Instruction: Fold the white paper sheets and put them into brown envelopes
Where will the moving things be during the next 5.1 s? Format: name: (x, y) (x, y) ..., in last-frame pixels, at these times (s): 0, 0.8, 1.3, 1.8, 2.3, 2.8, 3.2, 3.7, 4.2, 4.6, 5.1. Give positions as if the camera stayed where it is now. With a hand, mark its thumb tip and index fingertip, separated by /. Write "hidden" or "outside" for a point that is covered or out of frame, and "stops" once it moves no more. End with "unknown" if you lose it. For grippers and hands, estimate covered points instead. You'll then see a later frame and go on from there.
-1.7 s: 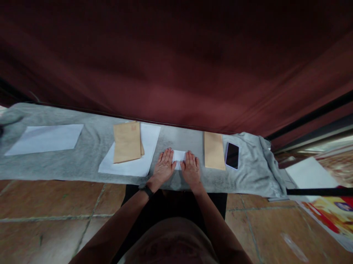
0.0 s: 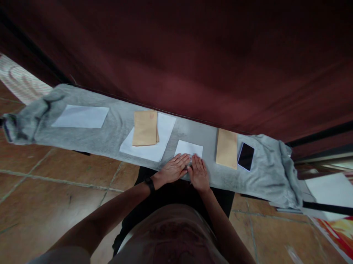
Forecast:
left hand: (186, 171)/(191, 160) (193, 162)/(194, 152) (187, 154)/(186, 144) (184, 154)/(185, 144) (185, 154)/(183, 143) (185, 155)/(183, 144) (185, 155)/(184, 145) (183, 152)/(183, 143) (179, 148)/(177, 138) (180, 151)/(182, 145) (175, 151)/(176, 147)
right hand: (189, 168)/(192, 157) (193, 169)/(197, 159) (193, 169)/(197, 158) (188, 155)/(189, 148) (194, 156)/(199, 148) (196, 158)/(201, 149) (196, 158)/(202, 149) (197, 158)/(202, 149) (198, 159)/(201, 150) (206, 162)/(203, 151) (198, 164)/(196, 156)

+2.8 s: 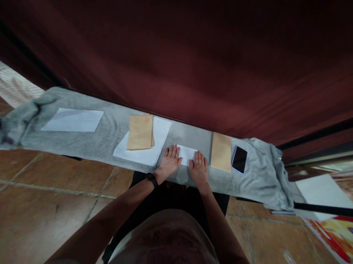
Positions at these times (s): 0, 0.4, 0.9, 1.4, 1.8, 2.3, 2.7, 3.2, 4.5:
left hand: (180, 159)/(179, 148) (180, 159)/(180, 149) (179, 156)/(178, 147) (174, 152)/(173, 142) (175, 155)/(177, 149) (170, 155)/(171, 151) (174, 157)/(172, 158) (173, 156)/(172, 157) (180, 158)/(176, 147)
right hand: (191, 162)/(196, 153) (192, 162)/(197, 153) (192, 162)/(197, 153) (193, 163)/(196, 154) (201, 165)/(198, 155) (193, 168)/(191, 159) (196, 160)/(194, 159) (196, 159)/(199, 152) (191, 160)/(198, 152)

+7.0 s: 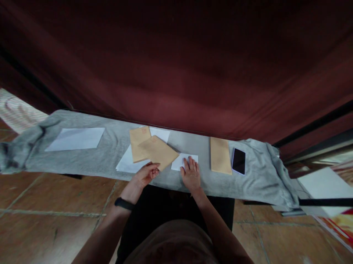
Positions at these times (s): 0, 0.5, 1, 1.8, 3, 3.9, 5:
brown paper envelope: (158, 153) (166, 156) (168, 163) (170, 169) (173, 171) (185, 187) (181, 196)
left hand: (160, 166)/(154, 163) (173, 172)/(169, 170) (177, 178)/(175, 179) (180, 184)/(189, 162) (184, 185)/(195, 168) (174, 195)/(191, 179) (174, 206)/(191, 196)
right hand: (183, 168)/(185, 160) (182, 167)/(178, 165) (184, 170)/(182, 168) (191, 171)/(187, 167) unknown

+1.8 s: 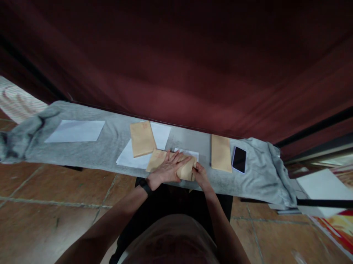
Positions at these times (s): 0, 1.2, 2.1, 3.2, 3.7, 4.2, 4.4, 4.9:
brown paper envelope: (170, 165) (174, 167) (186, 183) (181, 192) (179, 183) (171, 176) (167, 172) (159, 167)
left hand: (180, 180)/(189, 159) (183, 181)/(195, 165) (174, 191)/(191, 176) (173, 201)/(191, 192) (173, 190)/(189, 180) (168, 181)/(182, 169) (164, 177)/(176, 163) (158, 173)/(164, 156)

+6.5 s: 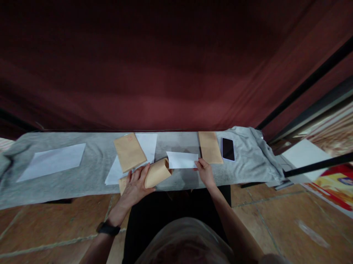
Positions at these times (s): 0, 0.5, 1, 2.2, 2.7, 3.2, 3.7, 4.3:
folded white paper sheet: (183, 160) (183, 167) (179, 167) (182, 167) (183, 167) (184, 166) (191, 161) hidden
brown paper envelope: (147, 177) (148, 179) (153, 177) (160, 177) (161, 177) (161, 176) (168, 162) (174, 154)
left hand: (152, 186)/(148, 164) (153, 187)/(150, 164) (157, 187)/(155, 163) (165, 187)/(166, 166) (166, 186)/(168, 166) (167, 185)/(169, 165) (168, 179)/(160, 161) (180, 171)/(177, 170)
right hand: (195, 162)/(192, 163) (196, 169)/(198, 173) (189, 169)/(189, 175) (181, 174)/(180, 173) (182, 172)/(181, 173) (184, 172)/(184, 166) (187, 168)/(187, 168) (188, 168)/(187, 166)

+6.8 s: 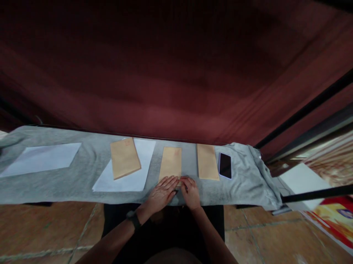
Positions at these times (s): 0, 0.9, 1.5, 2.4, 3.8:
left hand: (175, 193)/(180, 181) (175, 192)/(179, 183) (175, 166)/(178, 159) (178, 166)/(182, 159) (174, 171)/(177, 164)
right hand: (183, 184)/(179, 180) (177, 160)/(178, 153) (180, 182)/(177, 173) (188, 187)/(184, 177) (188, 186)/(186, 177)

